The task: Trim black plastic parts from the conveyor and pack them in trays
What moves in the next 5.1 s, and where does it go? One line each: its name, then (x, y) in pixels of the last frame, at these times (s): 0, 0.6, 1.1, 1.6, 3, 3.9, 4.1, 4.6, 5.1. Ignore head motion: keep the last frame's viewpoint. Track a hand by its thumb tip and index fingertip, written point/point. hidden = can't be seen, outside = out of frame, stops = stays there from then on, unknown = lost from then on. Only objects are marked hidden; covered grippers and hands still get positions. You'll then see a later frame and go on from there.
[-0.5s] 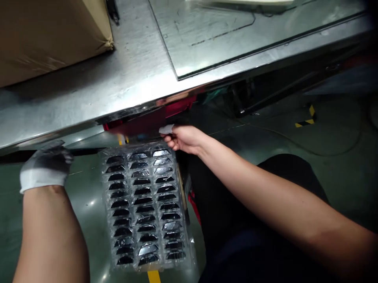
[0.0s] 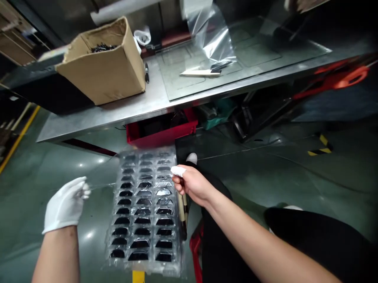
clear plastic film sheet: (131, 169) (137, 183) (92, 166) (121, 237) (145, 207) (140, 213) (142, 211) (143, 207) (144, 208)
left hand: (88, 183)/(86, 179) (97, 198)/(97, 192) (13, 158)/(15, 149) (69, 279)/(71, 264) (103, 265)/(106, 245) (171, 236)/(165, 217) (169, 235)/(164, 216) (145, 226)/(135, 212) (137, 224)/(128, 211)
right hand: (171, 170)/(176, 177) (176, 196)/(180, 202) (158, 153)/(157, 166) outside (179, 268)/(184, 262) (183, 270)/(185, 263) (183, 260)/(178, 246) (175, 273)/(165, 251) (146, 247)/(141, 227)

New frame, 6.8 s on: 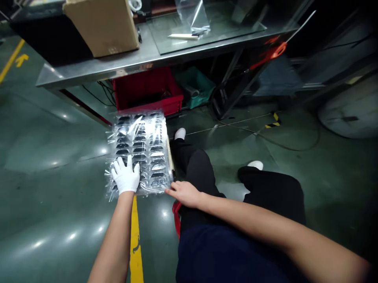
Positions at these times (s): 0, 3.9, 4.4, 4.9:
clear plastic film sheet: (138, 154) (140, 147) stops
empty clear plastic tray: (279, 79) hidden hidden (266, 124)

